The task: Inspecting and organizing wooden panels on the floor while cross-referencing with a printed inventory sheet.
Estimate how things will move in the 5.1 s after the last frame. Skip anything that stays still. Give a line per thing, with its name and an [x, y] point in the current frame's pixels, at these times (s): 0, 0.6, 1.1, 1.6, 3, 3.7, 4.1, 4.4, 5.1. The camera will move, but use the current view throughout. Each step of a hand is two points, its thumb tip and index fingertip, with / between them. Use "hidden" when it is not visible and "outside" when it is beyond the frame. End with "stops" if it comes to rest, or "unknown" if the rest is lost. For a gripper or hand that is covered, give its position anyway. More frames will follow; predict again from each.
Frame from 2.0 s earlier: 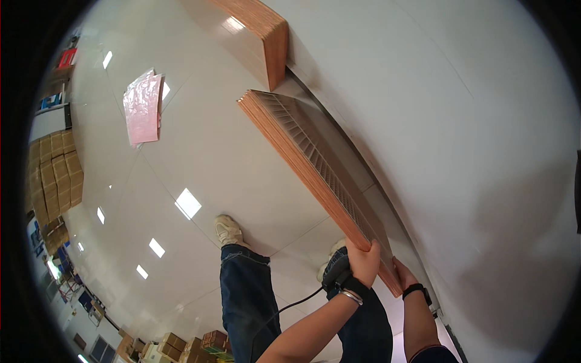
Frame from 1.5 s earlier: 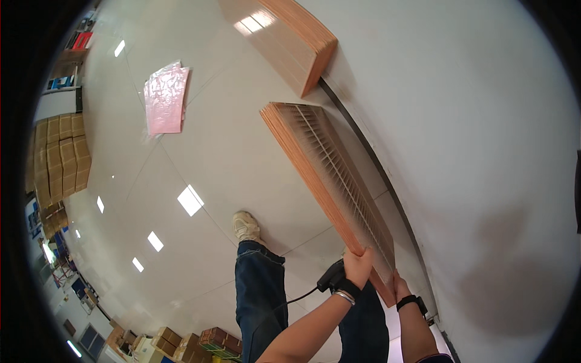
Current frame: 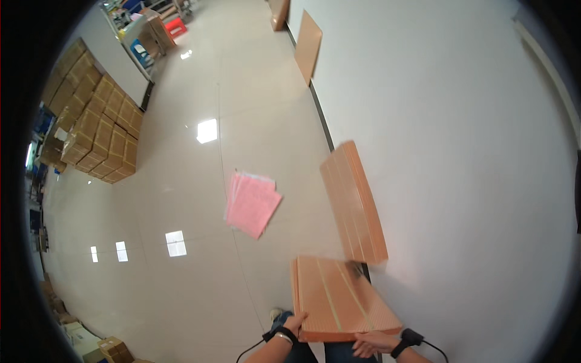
thick stack of copper panels: [338, 298] [333, 292] [330, 285] [320, 270] hidden [242, 24] [240, 16] [238, 14] outside
right hand: [360, 332]/[356, 342] [383, 305]/[382, 310] [380, 306]/[376, 313] [362, 303]/[362, 308] [304, 74]/[307, 80] [264, 28]/[267, 31] [260, 17]/[263, 19] [255, 16]/[257, 19] outside

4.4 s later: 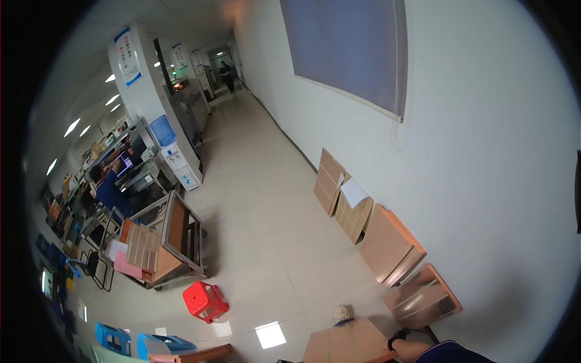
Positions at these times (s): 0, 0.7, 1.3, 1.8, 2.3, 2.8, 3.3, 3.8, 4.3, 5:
thick stack of copper panels: [348, 345] [297, 243] [296, 204] [294, 181] [308, 181] [302, 151] [288, 132] stops
thin stack of copper panels: [329, 181] [329, 181] [329, 181] [329, 181] [329, 181] [329, 181] [328, 177] [322, 163] [312, 164] [301, 167]
white paper sheet: hidden [341, 181] [341, 181] [341, 181] [341, 181] [341, 181] [337, 182] [329, 155] [321, 160] [296, 172]
right hand: [383, 348]/[386, 347] [342, 280]/[345, 282] [319, 247]/[321, 250] [311, 242]/[311, 246] [310, 224]/[309, 230] [344, 195]/[351, 196] [344, 183]/[346, 183] [336, 155]/[335, 154] [323, 162]/[322, 160] [302, 172]/[301, 171]

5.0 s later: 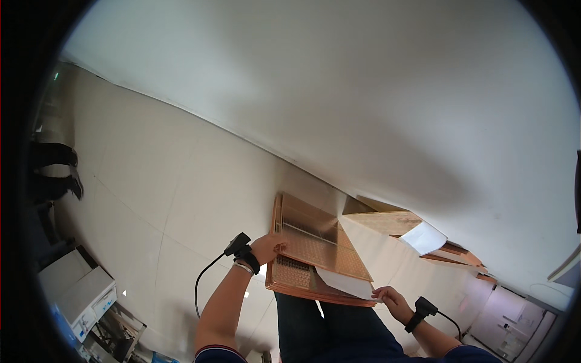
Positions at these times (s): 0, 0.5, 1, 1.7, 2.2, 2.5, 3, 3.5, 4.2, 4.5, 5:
thick stack of copper panels: [298, 277] [298, 277] [298, 277] [298, 277] [298, 277] [294, 262] [298, 262] [304, 256] [335, 228] [339, 218] [354, 195]
thin stack of copper panels: [318, 240] [317, 239] [318, 232] [316, 214] [321, 183] [319, 181] stops
white paper sheet: [347, 284] [344, 287] [338, 281] [349, 225] [351, 196] [352, 199] [354, 213] [356, 205] [356, 205] [356, 205] hidden
left hand: [277, 249]/[287, 244] [277, 246]/[286, 243] [279, 232]/[288, 226] [289, 215]/[290, 198] [233, 269]/[234, 259] [250, 281]/[252, 272] [276, 297]/[265, 281] [278, 289]/[266, 273] [304, 214]/[290, 206] [315, 199]/[300, 189] [315, 171]/[305, 161]
right hand: [384, 298]/[381, 299] [383, 296]/[379, 299] [369, 297]/[367, 298] [355, 235]/[354, 226] [366, 200]/[369, 194] [369, 201]/[371, 191] [367, 231]/[362, 214] [335, 301]/[329, 283] [367, 243]/[369, 233] [370, 238]/[376, 227] [390, 243]/[394, 227]

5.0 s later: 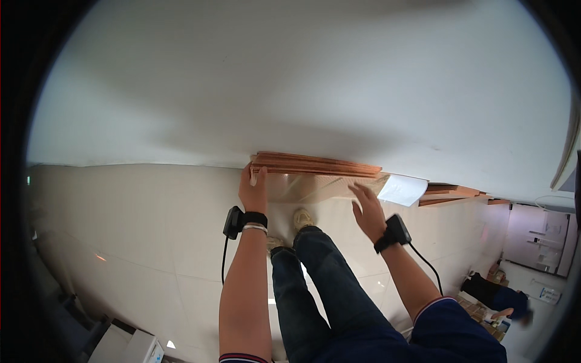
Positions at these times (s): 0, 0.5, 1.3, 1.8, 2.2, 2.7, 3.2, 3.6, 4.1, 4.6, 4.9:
single copper grid panel: hidden [317, 185] [330, 262] [418, 315] [439, 345] outside outside outside outside outside [418, 344]
left hand: [263, 168]/[254, 163] [263, 165]/[253, 161] [293, 306]/[293, 295] [349, 282]/[353, 283] [422, 305]/[425, 305] [465, 337]/[466, 327] [482, 355]/[488, 342] outside/[483, 357] outside/[476, 359] outside/[471, 354] [401, 302]/[401, 296]
right hand: [356, 204]/[352, 189] [357, 274]/[354, 263] [331, 283]/[329, 277] outside/[428, 359] outside outside outside outside outside outside outside

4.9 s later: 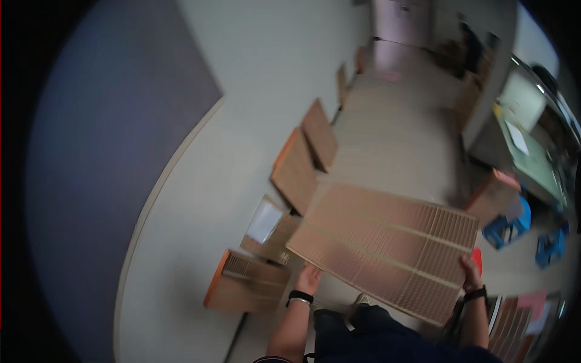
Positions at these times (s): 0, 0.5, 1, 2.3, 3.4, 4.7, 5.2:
single copper grid panel: [386, 250] [305, 290] [259, 285] hidden hidden hidden hidden
small stack of copper panels: [320, 134] [320, 134] [320, 134] [320, 134] [320, 134] [328, 135] [343, 139]
left hand: [312, 267]/[313, 263] [287, 361]/[289, 358] outside [342, 202]/[344, 204] [369, 165]/[368, 169] [332, 119]/[334, 127] [339, 125]/[339, 129]
right hand: [460, 258]/[456, 251] [316, 282]/[317, 281] [251, 296]/[261, 289] [443, 238]/[438, 238] [395, 99]/[393, 101] [330, 109]/[325, 109] [345, 113]/[343, 115]

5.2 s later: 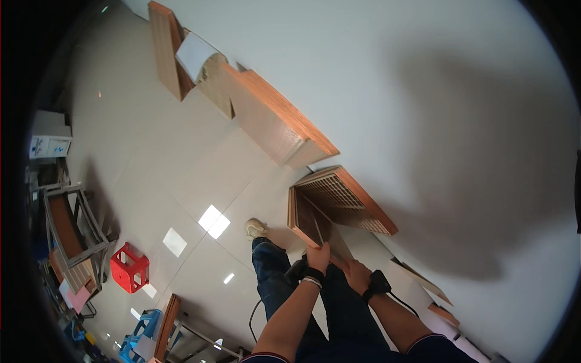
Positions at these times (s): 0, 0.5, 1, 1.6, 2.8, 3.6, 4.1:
small stack of copper panels: [315, 231] [293, 223] [244, 164] [265, 139] hidden hidden hidden
left hand: [328, 242]/[322, 238] [290, 224]/[292, 225] [230, 156]/[228, 156] [246, 110]/[243, 121] [323, 306]/[323, 302] [411, 328]/[409, 327] [390, 346]/[388, 344]
right hand: [346, 267]/[347, 261] [316, 255]/[318, 249] [257, 196]/[257, 186] [276, 162]/[278, 141] [306, 359]/[308, 354] outside outside

